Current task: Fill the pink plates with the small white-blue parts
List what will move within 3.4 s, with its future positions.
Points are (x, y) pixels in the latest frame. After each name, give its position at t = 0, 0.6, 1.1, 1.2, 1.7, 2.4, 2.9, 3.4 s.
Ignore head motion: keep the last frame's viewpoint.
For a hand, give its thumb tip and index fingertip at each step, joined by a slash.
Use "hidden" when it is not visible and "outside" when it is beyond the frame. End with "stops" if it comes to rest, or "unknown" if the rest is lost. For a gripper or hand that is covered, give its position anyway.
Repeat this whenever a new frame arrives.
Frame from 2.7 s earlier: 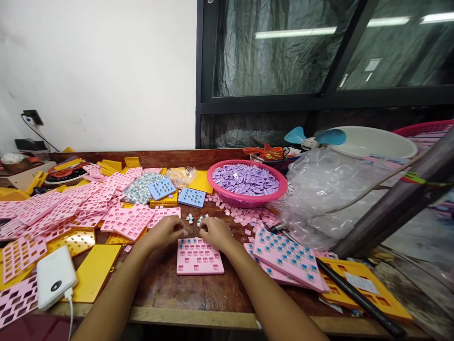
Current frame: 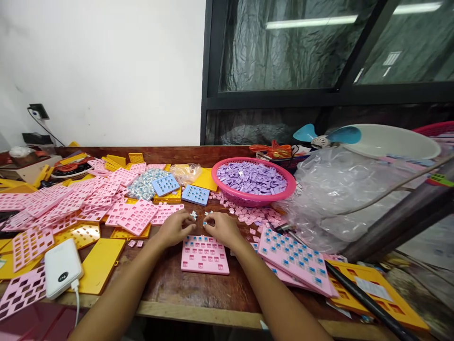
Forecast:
pink plate with square holes: (204, 256) (206, 252) (206, 247) (206, 247) (200, 244) (199, 248) (197, 251) (198, 252)
small white-blue part: (205, 224) (209, 236) (204, 230) (206, 231) hidden hidden hidden hidden
left hand: (193, 229)/(196, 227) (194, 224)/(197, 220) (193, 226)/(193, 226) (193, 227)/(194, 226) (195, 233)/(193, 232) (194, 232)/(191, 234) (198, 241)/(192, 239) (198, 240)/(193, 238)
right hand: (207, 226)/(204, 225) (214, 235)/(208, 235) (209, 229)/(206, 229) (209, 230)/(206, 229) (208, 230)/(205, 230) (207, 225)/(207, 228) (208, 221)/(208, 215) (205, 224)/(207, 224)

